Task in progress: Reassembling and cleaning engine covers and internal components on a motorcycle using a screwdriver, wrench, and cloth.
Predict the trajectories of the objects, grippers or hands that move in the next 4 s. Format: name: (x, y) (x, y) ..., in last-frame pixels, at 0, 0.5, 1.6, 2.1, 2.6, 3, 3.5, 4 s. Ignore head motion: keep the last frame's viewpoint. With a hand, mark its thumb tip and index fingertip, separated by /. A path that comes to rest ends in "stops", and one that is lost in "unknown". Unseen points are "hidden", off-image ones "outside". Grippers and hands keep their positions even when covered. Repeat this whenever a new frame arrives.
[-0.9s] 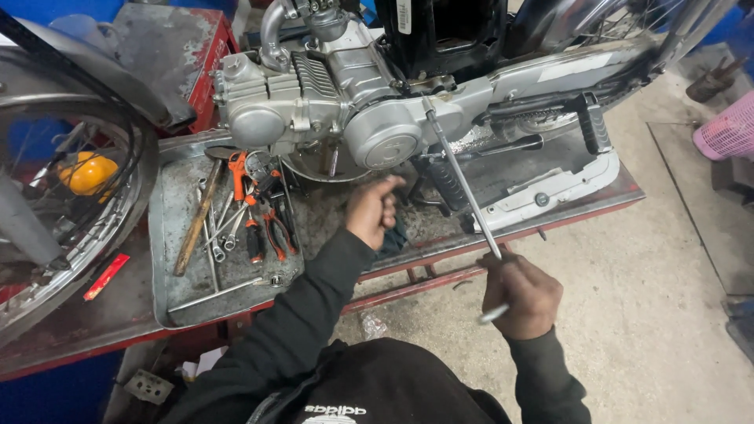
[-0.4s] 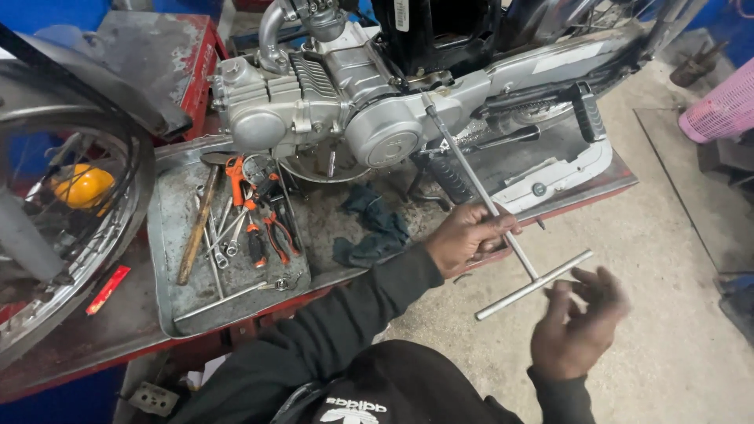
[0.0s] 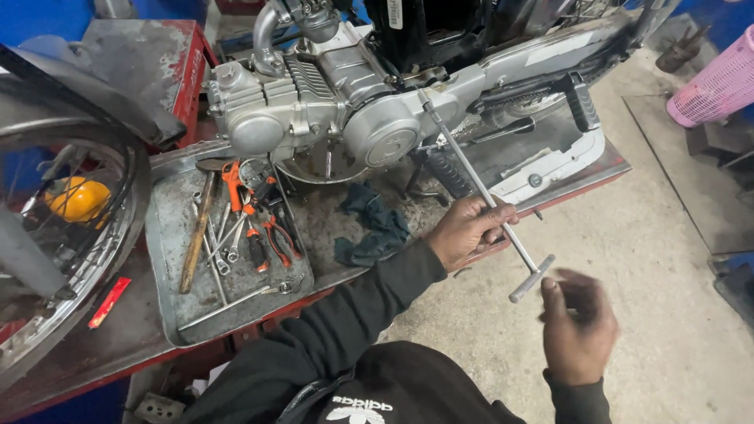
steel T-handle socket wrench: (484, 193) (480, 192) (478, 189) (479, 186) (479, 187) (475, 190) (475, 206) (439, 268)
left hand: (510, 211)/(511, 222) (504, 202)/(506, 220) (497, 187)/(501, 209) (494, 181)/(499, 204) (488, 175)/(494, 200) (483, 177)/(489, 206) (486, 224)/(490, 249) (358, 194)/(368, 186)
right hand: (548, 278)/(548, 283) (549, 281)/(565, 275) (550, 291)/(569, 294) (587, 280)/(564, 318) (573, 266)/(546, 333) (523, 286)/(501, 295) (469, 292)/(464, 277) (470, 320)/(466, 330)

